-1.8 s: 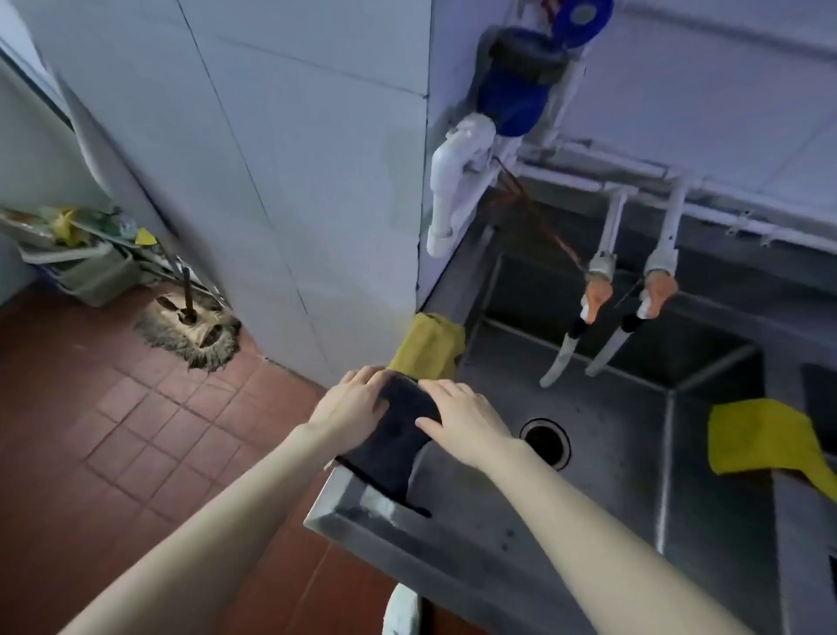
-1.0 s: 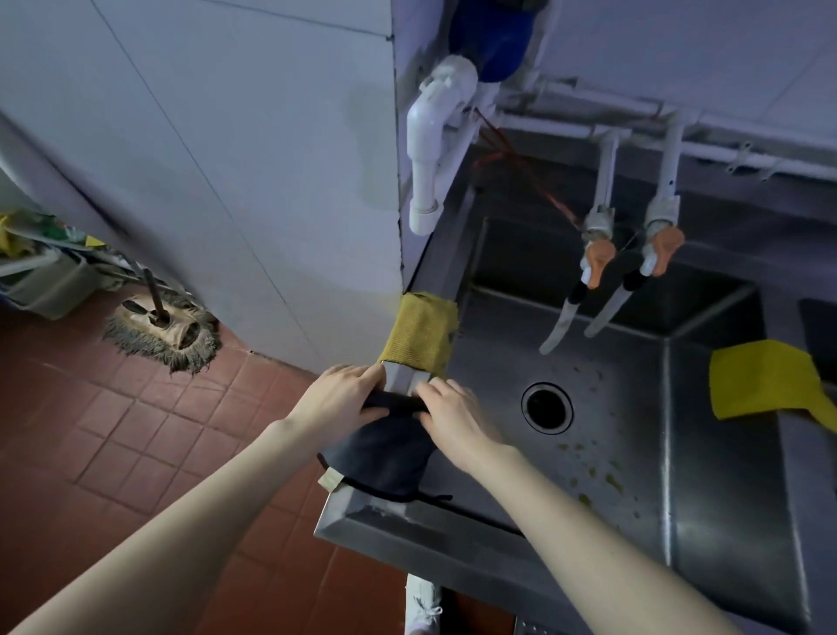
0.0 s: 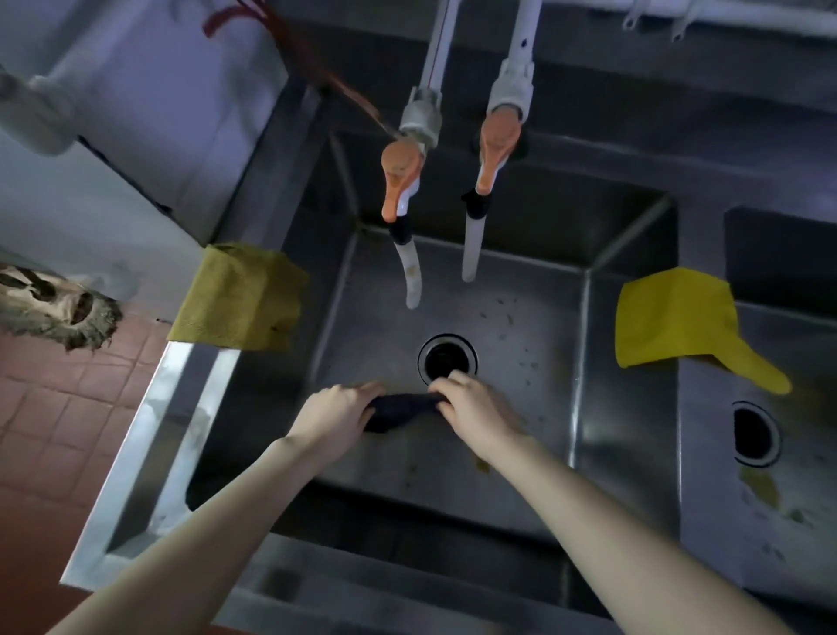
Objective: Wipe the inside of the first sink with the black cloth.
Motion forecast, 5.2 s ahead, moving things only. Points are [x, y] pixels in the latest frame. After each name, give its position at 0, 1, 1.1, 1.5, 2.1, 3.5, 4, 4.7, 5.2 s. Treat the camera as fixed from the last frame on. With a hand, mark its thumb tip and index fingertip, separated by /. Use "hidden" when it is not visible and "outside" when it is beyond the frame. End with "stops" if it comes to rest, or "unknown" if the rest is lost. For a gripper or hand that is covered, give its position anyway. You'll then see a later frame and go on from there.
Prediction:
black cloth with yellow lining: [402, 410] [386, 444] [378, 416] [373, 400] [375, 375] [432, 453] [492, 434] [528, 456] [544, 356]
left hand: [372, 403]/[387, 390] [310, 423]/[316, 406] [311, 413]/[315, 399] [316, 406]/[319, 406] [324, 401]/[332, 366] [373, 452]/[395, 422] [422, 420]/[434, 389] [439, 448]/[449, 417] [413, 422]/[424, 383]
right hand: [440, 397]/[433, 390] [388, 489]/[365, 450] [367, 444]/[352, 408] [350, 450]/[340, 421] [353, 397]/[345, 369] [434, 496]/[415, 458] [480, 471]/[474, 427] [498, 483]/[516, 439] [510, 357]/[534, 331]

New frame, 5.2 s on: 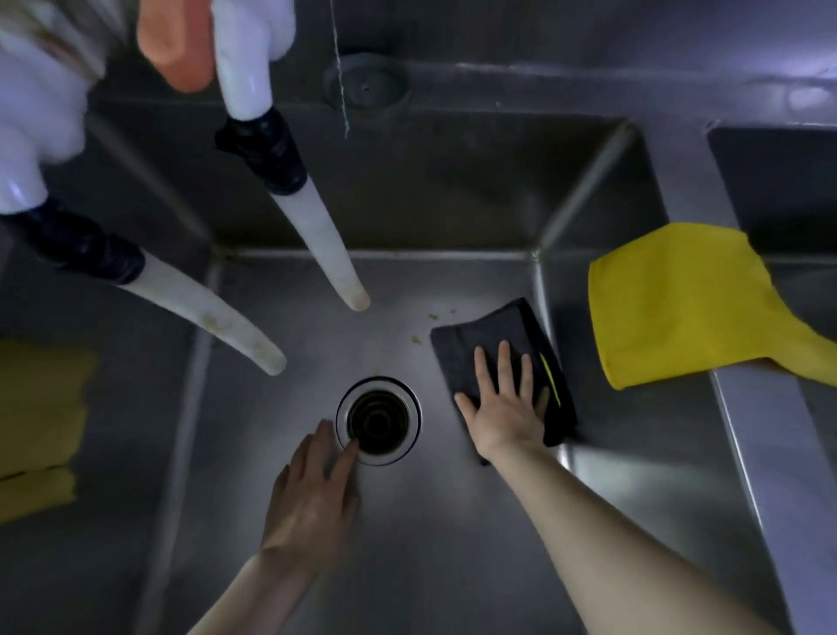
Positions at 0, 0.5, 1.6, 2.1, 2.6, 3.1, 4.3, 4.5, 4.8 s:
black cloth with yellow lining: [504, 377] [425, 352] [493, 313] [411, 305] [403, 334] [358, 365] [323, 299] [351, 299] [264, 350]
left hand: [343, 518]/[349, 453] [348, 496]/[349, 443] [350, 431]/[352, 391] [308, 482]/[315, 411] [306, 485]/[302, 431] [240, 496]/[240, 456] [251, 516]/[234, 462] [245, 513]/[234, 461] [227, 528]/[207, 473]
right hand: [460, 388]/[484, 345] [393, 392]/[387, 350] [447, 308]/[473, 271] [362, 301]/[378, 261] [373, 363]/[376, 318] [325, 401]/[319, 359] [291, 296]/[296, 259] [316, 305]/[329, 267] [226, 392]/[225, 348]

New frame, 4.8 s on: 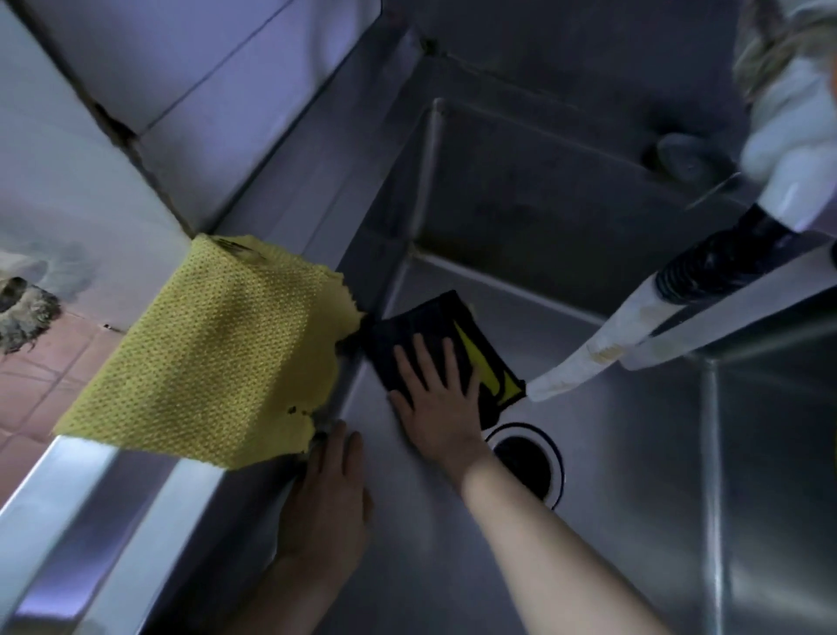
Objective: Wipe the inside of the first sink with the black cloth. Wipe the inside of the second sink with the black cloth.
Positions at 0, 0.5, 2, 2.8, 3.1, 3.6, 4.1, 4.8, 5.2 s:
black cloth with yellow lining: [439, 360] [401, 563] outside hidden hidden hidden outside outside outside
left hand: [355, 526]/[347, 461] [330, 555]/[347, 536] [581, 625]/[622, 606] unknown
right hand: [393, 387]/[401, 345] outside/[353, 591] [595, 634]/[594, 573] unknown

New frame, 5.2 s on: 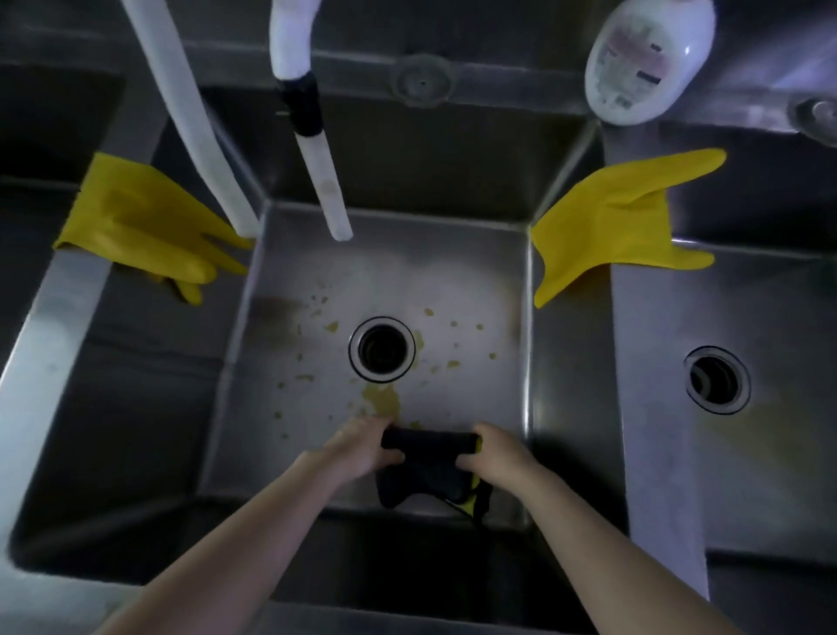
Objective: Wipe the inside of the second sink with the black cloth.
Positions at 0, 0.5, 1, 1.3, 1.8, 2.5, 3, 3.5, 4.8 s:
black cloth with yellow lining: [429, 467] [435, 445] [381, 469] [304, 430] [285, 463] [316, 470] [278, 409] [291, 423] [337, 264]
left hand: [405, 455]/[401, 433] [334, 452]/[345, 413] [226, 445]/[252, 409] [200, 414]/[221, 389] [137, 398]/[153, 392] [139, 400]/[153, 383] [172, 338]/[185, 337] [187, 359]/[188, 352] [222, 373]/[233, 347]
right hand: [453, 459]/[458, 442] [453, 457]/[415, 421] [415, 522]/[375, 483] [311, 446]/[271, 417] [297, 489]/[252, 471] [338, 483]/[286, 461] [288, 427]/[251, 390] [297, 468]/[270, 430] [335, 282]/[315, 250]

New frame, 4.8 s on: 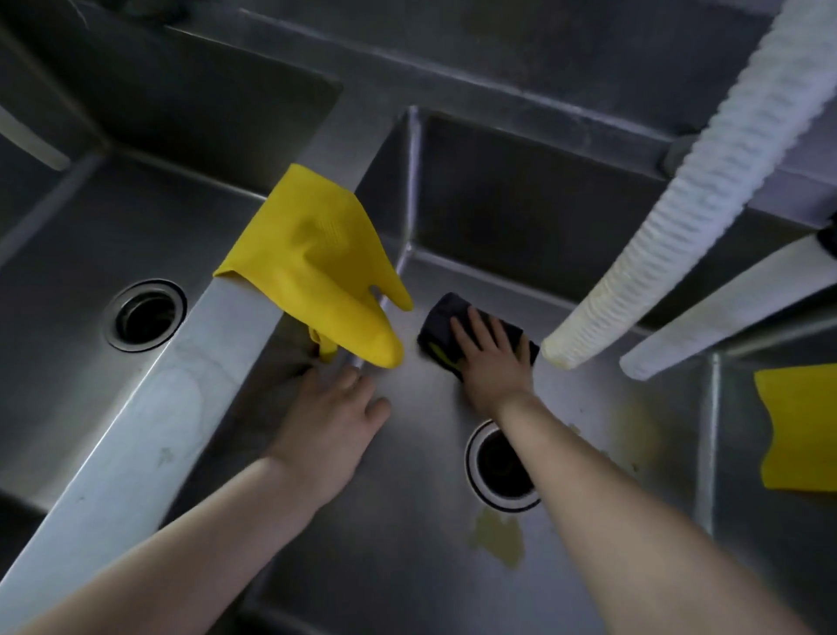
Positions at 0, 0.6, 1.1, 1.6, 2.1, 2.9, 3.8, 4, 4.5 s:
black cloth with yellow lining: [475, 340] [501, 371] [598, 447] [610, 521] [625, 548] [490, 502] [437, 442] [407, 543] [399, 572]
left hand: [332, 461]/[353, 428] [425, 465]/[445, 420] [451, 511]/[465, 462] [457, 539]/[466, 485] [445, 540]/[457, 487] [413, 535]/[425, 490] [363, 507]/[374, 447] [341, 542]/[356, 486] [322, 588]/[341, 517]
right hand: [467, 361]/[454, 317] [503, 392]/[485, 340] [586, 471]/[580, 418] [608, 545]/[593, 480] [632, 585]/[599, 512] [488, 541]/[467, 476] [434, 472]/[408, 422] [414, 582]/[373, 533] [401, 593]/[365, 542]

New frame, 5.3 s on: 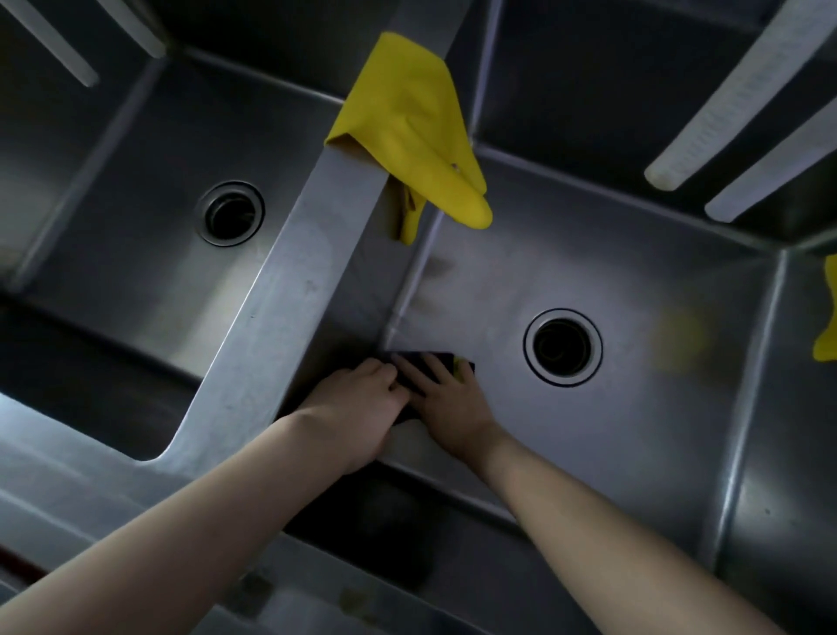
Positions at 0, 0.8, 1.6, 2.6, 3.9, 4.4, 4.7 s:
black cloth with yellow lining: [425, 384] [458, 417] outside outside outside outside outside
left hand: [393, 412]/[409, 384] [389, 455]/[421, 388] outside outside outside outside outside
right hand: [428, 428]/[396, 392] [497, 424]/[463, 386] outside outside outside outside outside

